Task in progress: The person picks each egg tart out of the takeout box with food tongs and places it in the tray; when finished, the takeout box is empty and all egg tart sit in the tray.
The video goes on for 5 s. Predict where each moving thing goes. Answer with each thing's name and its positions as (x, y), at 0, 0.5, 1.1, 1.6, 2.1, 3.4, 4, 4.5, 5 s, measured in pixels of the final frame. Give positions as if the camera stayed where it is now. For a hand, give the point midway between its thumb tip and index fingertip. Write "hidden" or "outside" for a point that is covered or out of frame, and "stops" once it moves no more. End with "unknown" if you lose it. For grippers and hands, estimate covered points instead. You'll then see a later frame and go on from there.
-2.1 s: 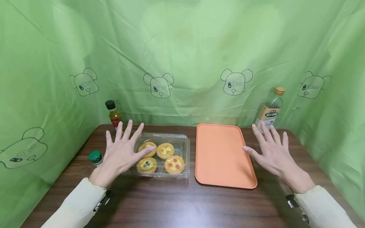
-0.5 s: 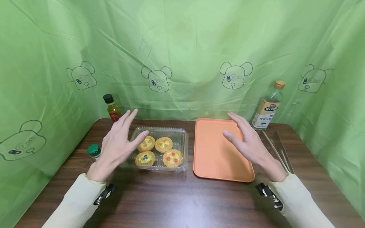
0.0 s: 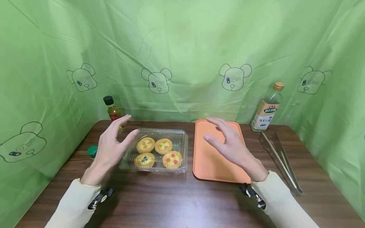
left hand: (131, 123) (125, 130) (117, 139) (116, 149) (115, 156) (118, 166) (120, 167) stops
right hand: (206, 128) (179, 133) (163, 140) (148, 149) (134, 161) (127, 169) (128, 168) (128, 166) (130, 165)

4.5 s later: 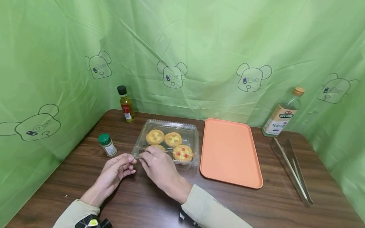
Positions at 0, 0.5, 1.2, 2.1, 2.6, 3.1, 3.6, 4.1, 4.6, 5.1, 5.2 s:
left hand: (130, 160) (132, 159) (134, 159) (134, 162) (136, 161) (136, 161) (135, 161) (135, 161) (135, 161) (138, 159) (138, 159)
right hand: (138, 159) (140, 158) (140, 159) (142, 147) (146, 152) (167, 154) (187, 154) (194, 154) (196, 154) stops

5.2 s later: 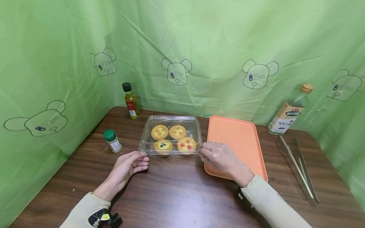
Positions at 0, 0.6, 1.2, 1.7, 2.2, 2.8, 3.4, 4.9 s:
left hand: (143, 155) (146, 154) (146, 155) (145, 156) (138, 150) (137, 145) (136, 147) (138, 152)
right hand: (200, 154) (201, 153) (205, 142) (200, 137) (200, 123) (202, 116) (206, 94) (208, 102)

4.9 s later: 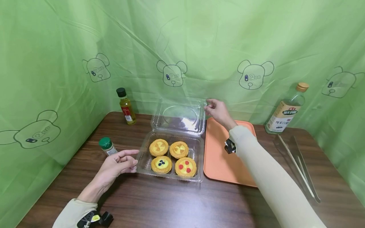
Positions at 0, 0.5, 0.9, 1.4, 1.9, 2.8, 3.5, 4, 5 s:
clear plastic takeout box: (173, 145) (173, 150) stops
metal food tongs: (298, 166) (298, 166) (298, 166) (298, 166) (298, 166) (298, 166) (298, 166) (307, 165) (309, 149)
left hand: (135, 158) (135, 160) (136, 159) (138, 140) (144, 137) (144, 140) stops
right hand: (204, 103) (204, 114) (203, 118) (213, 116) (237, 118) (294, 134) (300, 154) (300, 160) (305, 151)

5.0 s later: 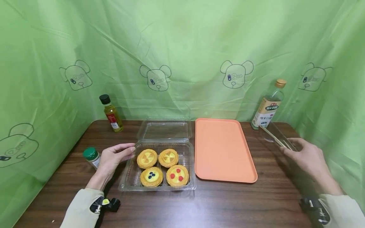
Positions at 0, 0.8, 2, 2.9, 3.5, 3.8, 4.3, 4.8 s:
metal food tongs: (283, 143) (246, 131) (191, 139) (171, 154) (169, 155) stops
right hand: (287, 144) (262, 135) (200, 144) (176, 154) (172, 155) (170, 155) (172, 154) (170, 159)

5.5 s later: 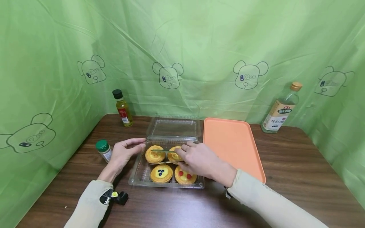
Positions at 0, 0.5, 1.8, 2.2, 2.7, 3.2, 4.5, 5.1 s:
metal food tongs: (177, 157) (177, 156) (200, 132) (222, 125) (232, 124) (236, 124) (232, 126) (232, 126)
egg tart with yellow fruit pieces: (155, 155) (155, 154) (179, 127) (200, 117) (212, 117) (218, 118) (215, 123) (215, 123)
right hand: (176, 159) (177, 158) (206, 136) (228, 128) (237, 126) (240, 125) (230, 127) (235, 128)

